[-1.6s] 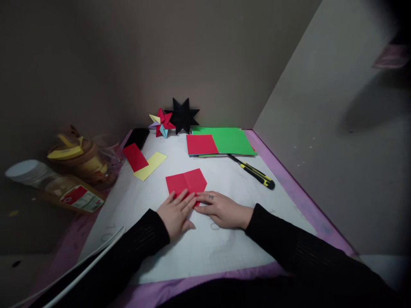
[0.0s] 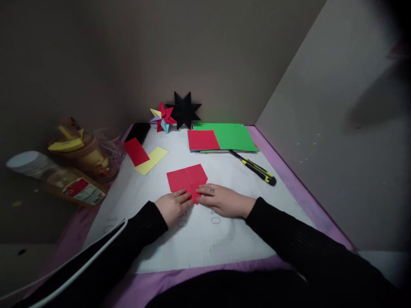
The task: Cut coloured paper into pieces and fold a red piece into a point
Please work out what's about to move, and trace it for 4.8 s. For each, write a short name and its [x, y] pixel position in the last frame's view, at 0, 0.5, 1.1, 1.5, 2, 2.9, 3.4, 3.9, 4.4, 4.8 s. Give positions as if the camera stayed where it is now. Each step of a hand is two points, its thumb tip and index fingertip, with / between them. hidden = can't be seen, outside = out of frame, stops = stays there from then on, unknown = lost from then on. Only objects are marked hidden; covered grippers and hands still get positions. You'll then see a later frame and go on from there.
red paper sheet with folded point: [187, 181] [188, 180] [188, 182] [188, 180] [190, 180] [188, 159] [173, 165] [183, 167] [193, 162] [200, 167]
left hand: [184, 209]/[194, 201] [184, 208]/[195, 201] [177, 197]/[181, 196] [182, 201]/[185, 190] [184, 194]/[183, 184] [193, 172]/[190, 166] [177, 167]/[190, 162] [194, 175]/[194, 166] [192, 172]/[190, 178] [195, 176]/[192, 175]
right hand: [207, 204]/[196, 202] [208, 203]/[196, 200] [209, 203]/[195, 202] [209, 203]/[196, 201] [214, 181]/[210, 177] [203, 172]/[212, 151] [187, 189]/[186, 166] [194, 180]/[195, 185] [198, 176]/[200, 182] [199, 175]/[199, 177]

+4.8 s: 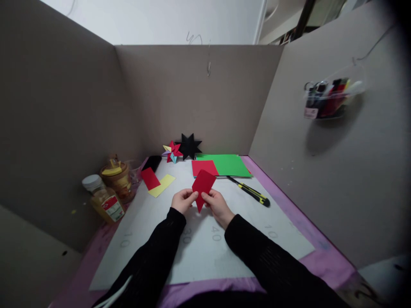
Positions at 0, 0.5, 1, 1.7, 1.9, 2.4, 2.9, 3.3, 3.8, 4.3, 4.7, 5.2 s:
red paper sheet with folded point: [203, 187] [203, 187] [205, 189] [204, 188] [205, 189] [204, 187] [206, 188] [206, 189] [208, 192] [198, 182] [195, 180] [192, 177]
left hand: [199, 193]/[197, 194] [198, 193]/[197, 193] [198, 192]/[197, 192] [196, 192]/[195, 193] [197, 193]/[195, 195] [200, 197]/[198, 203] [200, 198]/[196, 204] [200, 198]/[197, 203] [202, 201]/[197, 206] [196, 192]/[192, 197] [193, 189]/[190, 195] [190, 186]/[188, 191]
right hand: [202, 193]/[202, 196] [202, 194]/[201, 196] [203, 193]/[201, 193] [203, 193]/[204, 197] [204, 193]/[206, 199] [204, 193]/[206, 196] [211, 187]/[213, 188] [220, 180]/[222, 182] [208, 187]/[208, 187] [201, 194]/[205, 201] [195, 201]/[199, 207] [197, 203]/[199, 208]

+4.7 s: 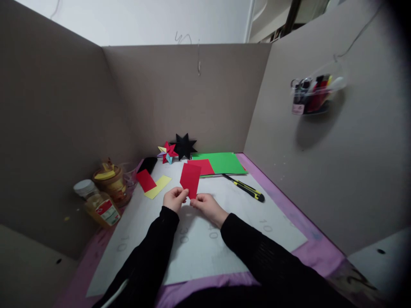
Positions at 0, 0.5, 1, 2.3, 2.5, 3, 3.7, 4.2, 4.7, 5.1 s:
red paper sheet with folded point: [190, 180] [187, 177] [203, 183] [205, 180] [202, 183] [201, 185] [201, 190] [200, 187] [201, 188] [198, 189]
left hand: [189, 189]/[186, 195] [185, 187]/[183, 192] [198, 197]/[194, 201] [193, 193]/[192, 191] [193, 192]/[192, 192] [196, 194]/[195, 196] [194, 194]/[192, 197] [193, 191]/[193, 193] [197, 193]/[197, 191] [197, 197]/[194, 196]
right hand: [191, 201]/[195, 206] [193, 203]/[195, 207] [197, 195]/[200, 197] [204, 188]/[208, 194] [200, 192]/[205, 197] [200, 193]/[202, 198] [198, 196]/[197, 196] [205, 184]/[199, 191] [210, 183]/[202, 195] [205, 191]/[197, 192]

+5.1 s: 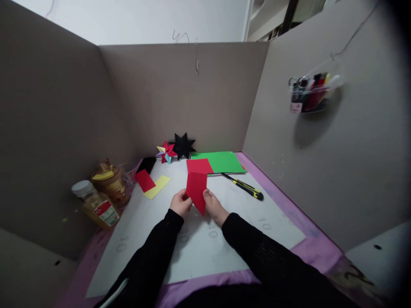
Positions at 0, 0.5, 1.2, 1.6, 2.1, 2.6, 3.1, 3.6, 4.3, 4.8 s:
red paper sheet with folded point: [196, 189] [189, 178] [193, 179] [196, 176] [192, 184] [189, 194] [188, 190] [191, 181] [192, 188] [192, 194]
left hand: [196, 197]/[192, 195] [192, 190]/[189, 192] [193, 191]/[190, 193] [182, 187]/[171, 176] [181, 191]/[183, 188] [183, 197]/[185, 190] [184, 199]/[186, 193] [185, 191]/[184, 191] [182, 188]/[180, 182] [186, 190]/[187, 188]
right hand: [204, 191]/[196, 192] [204, 185]/[203, 193] [204, 185]/[207, 186] [207, 184]/[209, 185] [209, 186]/[208, 185] [209, 191]/[207, 190] [206, 192]/[205, 188] [208, 188]/[212, 188] [210, 188]/[211, 182] [211, 186]/[209, 183]

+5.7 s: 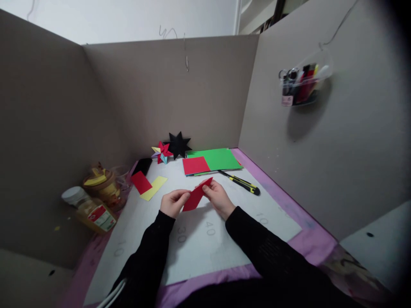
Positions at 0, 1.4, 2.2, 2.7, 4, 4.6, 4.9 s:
red paper sheet with folded point: [196, 196] [198, 198] [198, 201] [198, 206] [198, 206] [197, 202] [194, 201]
left hand: [190, 194]/[190, 193] [190, 199]/[192, 198] [190, 199]/[191, 203] [191, 201]/[190, 206] [191, 200]/[190, 205] [191, 197]/[192, 197] [188, 194]/[189, 197]
right hand: [202, 186]/[201, 185] [203, 184]/[202, 185] [196, 195]/[200, 185] [207, 182]/[209, 178] [209, 182]/[209, 186] [196, 193]/[196, 193] [198, 191]/[201, 196]

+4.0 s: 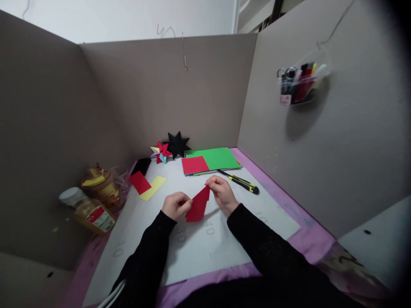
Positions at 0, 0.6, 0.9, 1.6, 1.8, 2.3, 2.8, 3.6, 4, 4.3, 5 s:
red paper sheet with folded point: [198, 205] [197, 201] [194, 200] [198, 208] [199, 210] [192, 202] [185, 195] [189, 197] [195, 198] stops
left hand: [190, 200]/[190, 205] [190, 197]/[192, 197] [188, 194]/[188, 196] [194, 199]/[193, 205] [195, 200]/[194, 206] [186, 194]/[186, 198] [177, 188]/[178, 192] [180, 189]/[180, 192] [188, 192]/[186, 197] [186, 191]/[185, 197] [188, 196]/[187, 196]
right hand: [208, 182]/[209, 185] [195, 193]/[196, 193] [197, 191]/[200, 196] [203, 185]/[208, 192] [205, 182]/[208, 189] [196, 192]/[200, 198] [193, 197]/[197, 203] [196, 191]/[196, 194] [198, 189]/[202, 195] [200, 187]/[203, 192] [202, 187]/[198, 189]

